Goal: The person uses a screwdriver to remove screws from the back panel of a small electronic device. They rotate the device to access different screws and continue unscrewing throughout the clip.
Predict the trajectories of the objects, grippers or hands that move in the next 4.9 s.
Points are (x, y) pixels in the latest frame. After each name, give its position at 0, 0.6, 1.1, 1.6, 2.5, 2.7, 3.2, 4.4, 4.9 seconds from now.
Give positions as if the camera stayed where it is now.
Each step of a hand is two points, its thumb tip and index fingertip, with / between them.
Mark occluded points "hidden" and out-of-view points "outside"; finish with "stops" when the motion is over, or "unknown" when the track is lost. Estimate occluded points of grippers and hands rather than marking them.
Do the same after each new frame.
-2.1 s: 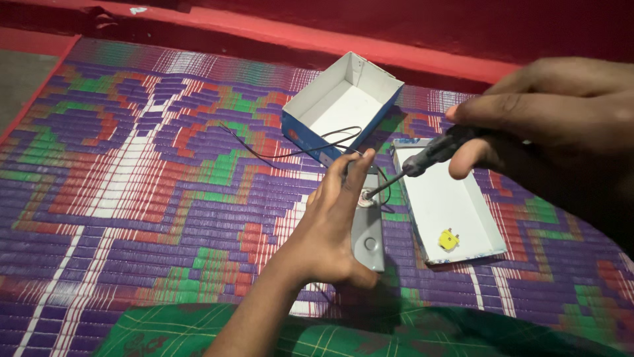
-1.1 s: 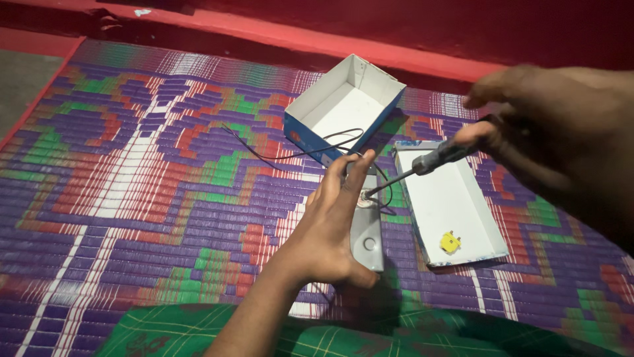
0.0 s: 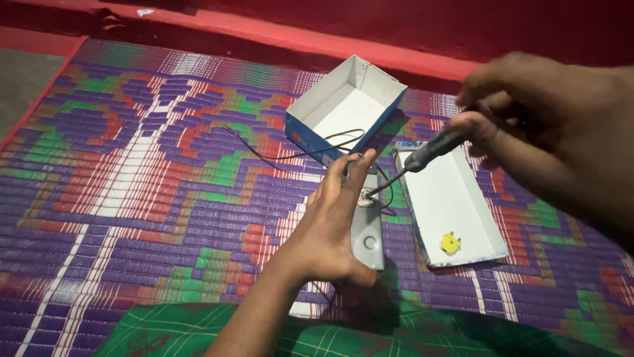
dark-handled screwdriver: (424, 157) (427, 161) (425, 156) (418, 163) (436, 161) (434, 163) (429, 162) (430, 172) (427, 168)
left hand: (369, 284)/(368, 151) (370, 286)/(368, 151) (367, 280)/(366, 150) (367, 280)/(365, 149) (369, 278)/(364, 148) (368, 280)/(362, 148) (370, 279)/(363, 147) (372, 277)/(351, 145) (375, 275)/(345, 153)
right hand: (460, 119)/(464, 100) (454, 133)/(477, 134) (467, 147)/(462, 121) (439, 166)/(440, 136) (445, 161)/(451, 145) (450, 157)/(452, 135) (441, 154)/(449, 139) (444, 194)/(419, 171) (439, 189)/(416, 168)

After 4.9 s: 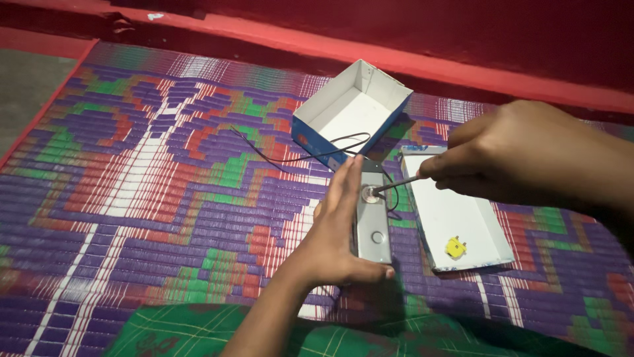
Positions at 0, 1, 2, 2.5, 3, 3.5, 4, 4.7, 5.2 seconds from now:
small grey electronic set-top box: (371, 214) (364, 214) (353, 201) (346, 203) (350, 200) (346, 204) (336, 212) (328, 219) (329, 218)
dark-handled screwdriver: (433, 173) (434, 178) (435, 216) (430, 231) (429, 230) (425, 233) (421, 246) (418, 261) (411, 273)
left hand: (380, 277)/(353, 157) (336, 240)/(349, 241) (318, 206)/(332, 215) (313, 194)/(318, 206) (316, 196)/(298, 183) (308, 210)/(288, 207) (307, 215)/(312, 200) (304, 224)/(301, 217) (309, 213)/(304, 220)
right hand: (445, 194)/(422, 173) (447, 199)/(424, 177) (436, 232)/(432, 209) (426, 243)/(427, 223) (423, 242)/(425, 221) (423, 245)/(425, 225) (418, 262)/(421, 241) (414, 270)/(418, 247) (414, 282)/(413, 261)

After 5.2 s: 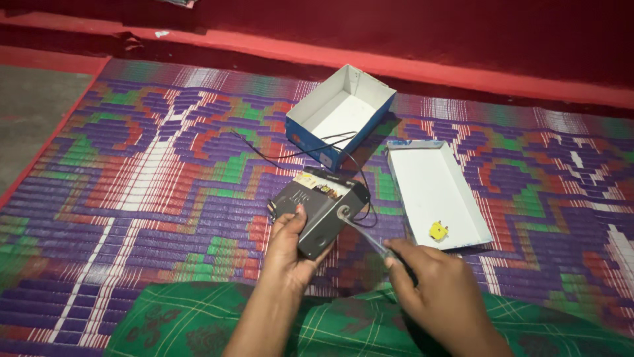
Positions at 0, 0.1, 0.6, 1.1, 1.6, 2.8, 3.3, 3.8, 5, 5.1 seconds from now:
small grey electronic set-top box: (318, 211) (319, 208) (325, 208) (326, 209) (328, 209) (324, 209) (321, 207) (322, 205) (334, 183) (333, 180)
dark-handled screwdriver: (388, 254) (393, 250) (396, 249) (398, 252) (400, 251) (395, 252) (394, 254) (399, 261) (404, 178) (399, 172)
left hand: (299, 207)/(296, 213) (300, 207)/(296, 211) (310, 209)/(307, 214) (316, 211)/(312, 214) (322, 211)/(313, 213) (325, 214)/(321, 205) (327, 214)/(324, 204) (326, 212)/(323, 199) (293, 175)/(303, 186) (291, 174)/(303, 184)
right hand: (391, 262)/(391, 243) (394, 257)/(390, 239) (404, 256)/(390, 235) (397, 268)/(393, 239) (404, 266)/(399, 237) (406, 276)/(388, 244) (392, 263)/(389, 246) (403, 250)/(383, 250) (383, 184)/(391, 175) (372, 190)/(387, 171)

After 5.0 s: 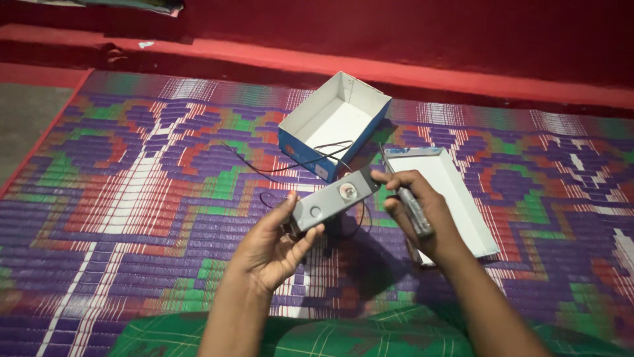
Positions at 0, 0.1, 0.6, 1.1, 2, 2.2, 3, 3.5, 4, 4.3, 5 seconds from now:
dark-handled screwdriver: (404, 194) (400, 189) (382, 188) (384, 185) (424, 162) (438, 156) (422, 165) (407, 168) (399, 169) (397, 168) (394, 169)
left hand: (289, 195)/(299, 205) (286, 193)/(299, 203) (296, 198)/(299, 196) (315, 234)/(284, 203) (331, 214)/(301, 181) (332, 219)/(301, 184) (337, 223)/(307, 187) stops
right hand: (382, 201)/(391, 191) (372, 207)/(386, 187) (354, 202)/(369, 185) (355, 203)/(371, 180) (411, 167)/(401, 155) (436, 155)/(419, 159) (400, 178)/(507, 141) (383, 184)/(467, 133) (374, 179)/(437, 134) (378, 178)/(429, 129) (417, 161)/(432, 140)

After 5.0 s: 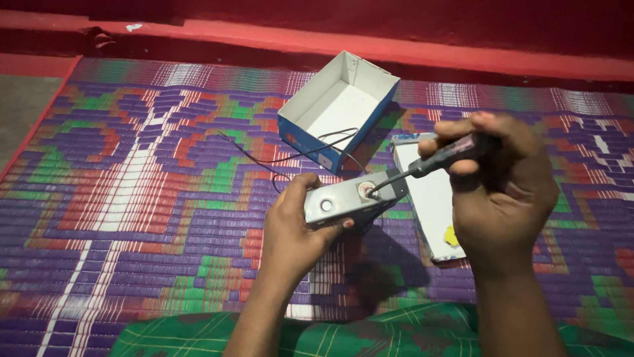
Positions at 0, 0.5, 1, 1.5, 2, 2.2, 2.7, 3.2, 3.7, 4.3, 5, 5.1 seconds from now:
small grey electronic set-top box: (353, 200) (352, 202) (353, 200) (353, 200) (353, 200) (353, 200) (354, 198) (356, 197) (368, 205) (360, 213) (363, 219) (361, 219)
dark-handled screwdriver: (425, 166) (423, 170) (422, 171) (441, 161) (427, 176) (425, 178) (423, 177) (426, 169) (431, 161) (421, 164) (407, 170) (407, 168)
left hand: (352, 224)/(319, 181) (351, 224)/(319, 183) (351, 222)/(319, 181) (351, 222)/(319, 182) (351, 224)/(319, 182) (351, 223)/(319, 180) (354, 222)/(321, 182) (366, 226)/(328, 188) (403, 250)/(350, 216) (359, 150)/(373, 141) (329, 142)/(360, 157) (324, 143)/(356, 158)
right hand: (455, 156)/(473, 130) (449, 153)/(463, 144) (437, 153)/(466, 134) (475, 140)/(505, 128) (452, 169)/(482, 155) (447, 173)/(476, 153) (402, 192)/(460, 156) (405, 167)/(466, 144) (405, 160)/(471, 133) (398, 163)/(458, 137) (391, 172)/(445, 139) (386, 171)/(446, 138)

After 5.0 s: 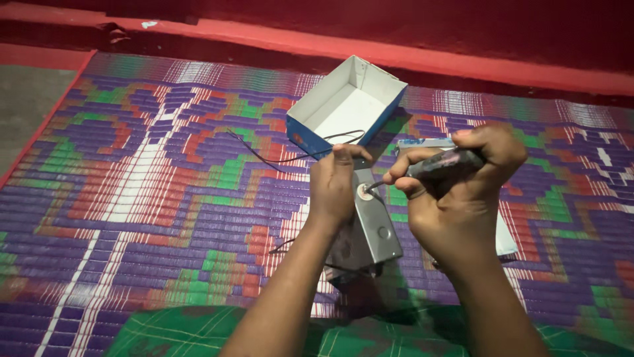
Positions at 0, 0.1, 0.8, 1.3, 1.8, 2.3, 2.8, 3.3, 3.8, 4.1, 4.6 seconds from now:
small grey electronic set-top box: (369, 220) (368, 220) (370, 230) (365, 231) (368, 231) (366, 228) (366, 229) (365, 230) (365, 230) (363, 229) (359, 230)
dark-handled screwdriver: (418, 171) (418, 169) (428, 172) (413, 184) (419, 175) (429, 169) (438, 162) (429, 166) (428, 166) (426, 169) (433, 196)
left hand: (339, 142)/(367, 159) (334, 143)/(363, 160) (339, 162)/(359, 168) (335, 156)/(359, 170) (340, 159)/(358, 167) (327, 160)/(349, 167) stops
right hand: (401, 173)/(458, 141) (396, 172)/(458, 140) (404, 157)/(476, 122) (387, 193)/(457, 151) (396, 169)/(466, 137) (411, 154)/(477, 118) (418, 156)/(495, 112) (411, 158)/(480, 115) (408, 158)/(477, 118) (410, 165)/(475, 134) (436, 213)/(424, 186)

